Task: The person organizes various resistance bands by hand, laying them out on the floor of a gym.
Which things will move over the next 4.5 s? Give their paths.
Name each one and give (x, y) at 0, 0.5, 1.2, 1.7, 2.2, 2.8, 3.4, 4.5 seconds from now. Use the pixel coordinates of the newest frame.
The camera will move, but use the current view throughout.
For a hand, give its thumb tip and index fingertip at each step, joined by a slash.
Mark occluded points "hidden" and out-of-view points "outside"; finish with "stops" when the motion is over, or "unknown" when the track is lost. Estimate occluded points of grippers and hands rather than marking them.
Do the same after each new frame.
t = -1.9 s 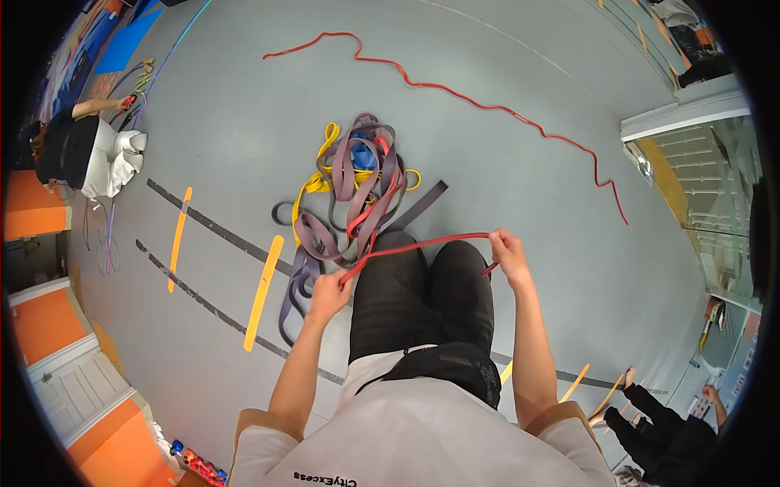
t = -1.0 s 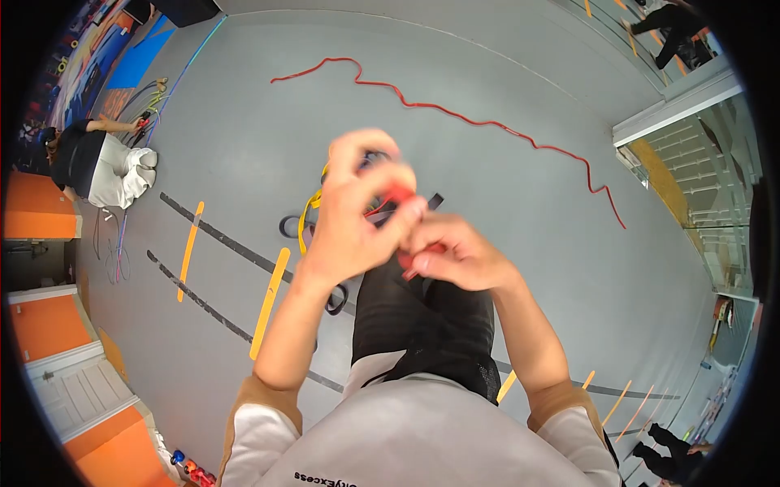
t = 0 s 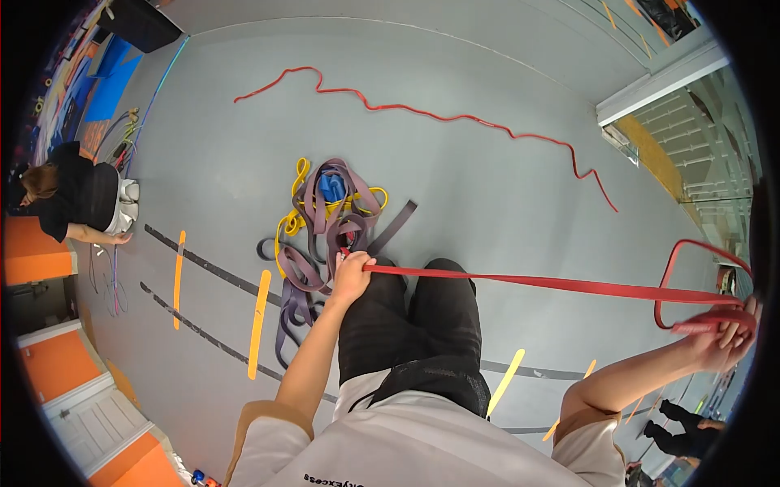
red resistance band: (487, 278) (511, 333) (417, 329) (409, 166) (424, 164) (436, 120) (402, 124) (341, 117)
left hand: (372, 264)/(372, 263) (351, 320)/(352, 318) (212, 238)/(224, 261) (199, 134)/(206, 124) (202, 101)/(205, 103) (220, 96)/(224, 98) (291, 191)/(285, 189) (212, 132)/(202, 134)

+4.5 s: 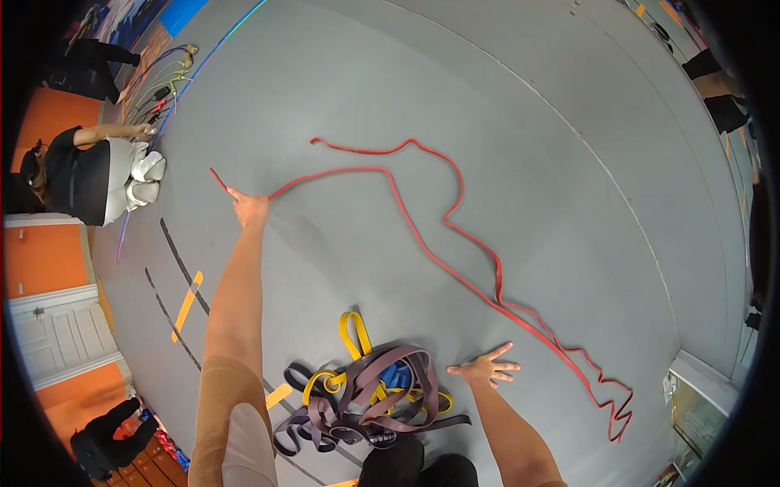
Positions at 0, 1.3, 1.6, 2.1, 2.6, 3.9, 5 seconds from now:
red resistance band: (457, 276) (469, 293) (469, 293) (469, 293) (600, 388) (479, 470) (479, 470)
left hand: (260, 193)/(246, 185) (357, 188)/(329, 167) (470, 352)/(476, 334) (533, 427)/(533, 389) (526, 426)/(530, 388) (508, 437)/(517, 410) outside
right hand: (451, 369)/(513, 347) (453, 364)/(514, 347) (462, 361)/(512, 346) (601, 421)/(605, 418) (624, 421)/(625, 420) outside outside

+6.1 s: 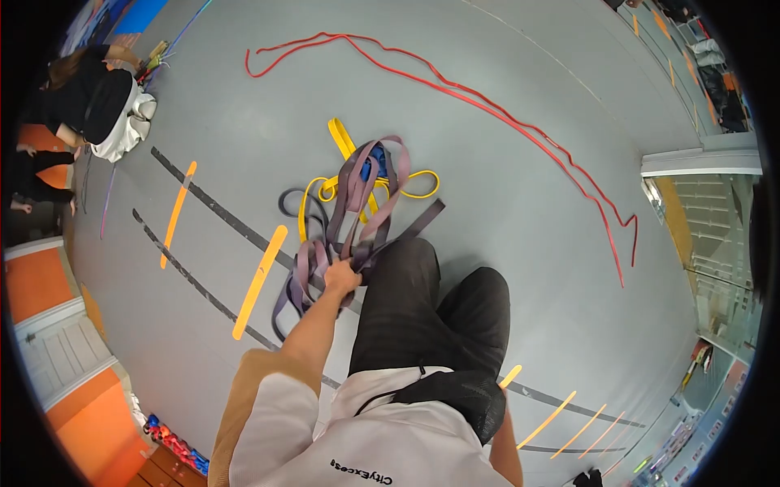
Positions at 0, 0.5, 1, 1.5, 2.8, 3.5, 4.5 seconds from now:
dark purple Powerband resistance band: (372, 231) (372, 226) (388, 266) (423, 324) (524, 328) (579, 359) (599, 324)
left hand: (358, 274)/(352, 259) (370, 236)/(357, 225) (404, 310)/(406, 300) (361, 300)/(365, 287) (456, 278)/(449, 277) (375, 251)/(377, 242) (219, 186)/(215, 175)
right hand: (498, 375)/(493, 374) (498, 281)/(493, 279) (409, 262)/(393, 271) (571, 324)/(558, 345) (566, 411)/(586, 389) unknown

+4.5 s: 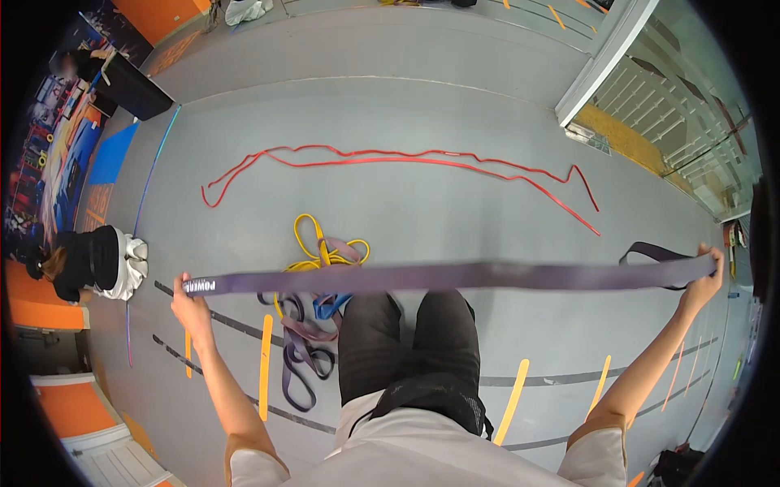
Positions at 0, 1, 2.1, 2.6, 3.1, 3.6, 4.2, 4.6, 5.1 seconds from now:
dark purple Powerband resistance band: (451, 275) (411, 245) (453, 192) (416, 205) (336, 159) (329, 179) (335, 189) (366, 209) (394, 196)
left hand: (189, 279)/(186, 275) (178, 220)/(178, 217) (195, 221)/(194, 219) (231, 190)/(230, 187) (218, 167)/(209, 167) (222, 187)/(218, 187) (203, 197)/(198, 197) (204, 212)/(208, 215) (298, 192)/(297, 182)
right hand: (701, 250)/(705, 249) (639, 237)/(636, 233) (607, 215)/(606, 217) (480, 214)/(478, 232) (424, 197)/(423, 200) (377, 212)/(380, 217) (378, 213)/(380, 221) (377, 211)/(379, 219) (390, 223)/(388, 231)

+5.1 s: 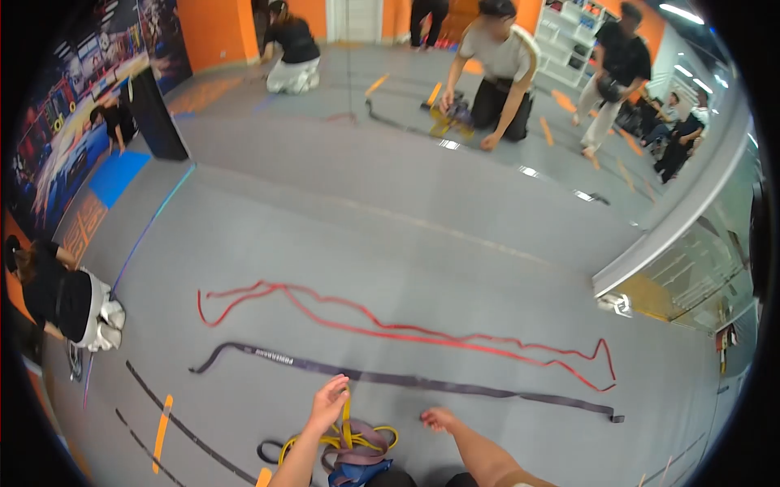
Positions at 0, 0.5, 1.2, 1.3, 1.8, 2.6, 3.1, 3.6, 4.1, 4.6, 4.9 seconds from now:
short blue resistance band: (362, 470) (362, 470) (362, 470) (362, 470) (365, 470) outside outside outside (442, 475) (441, 378) (438, 355)
right hand: (425, 412)/(421, 418) (495, 484)/(489, 485) outside outside outside outside outside outside (496, 479)/(498, 472) (491, 380)/(494, 372) (491, 378)/(499, 363)

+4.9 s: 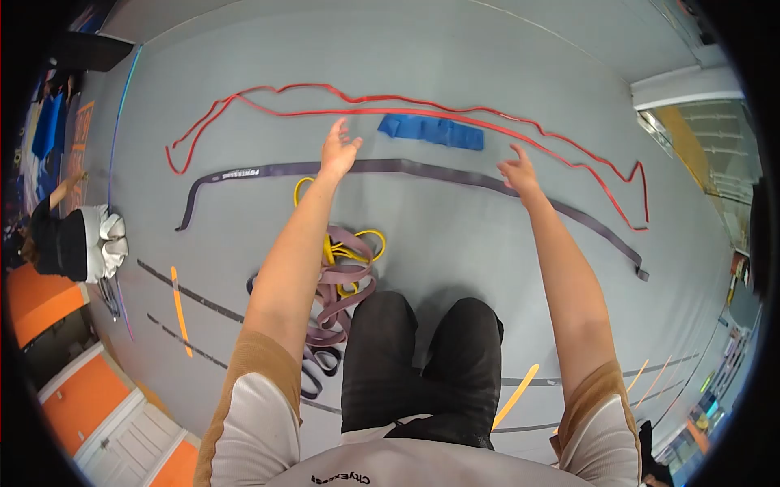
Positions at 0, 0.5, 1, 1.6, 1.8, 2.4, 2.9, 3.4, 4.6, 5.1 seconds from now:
yellow resistance band: (344, 250) (344, 250) (344, 250) (344, 250) (344, 250) (328, 250) (305, 328) (405, 443) hidden outside
mauve resistance band: (341, 280) (337, 279) (356, 289) (320, 349) (318, 343) (309, 336) stops
left hand: (356, 141)/(347, 125) (324, 291)/(316, 280) (364, 307)/(356, 301) (337, 408)/(335, 400) (346, 395)/(344, 378) (349, 281)/(348, 276) (368, 375)/(365, 377) outside unknown
right hand: (499, 165)/(510, 147) (501, 310)/(499, 303) (477, 339)/(488, 320) (475, 345)/(489, 324) (474, 345)/(488, 324) (475, 345)/(488, 324) (458, 357)/(472, 334) (456, 376)/(459, 371) unknown

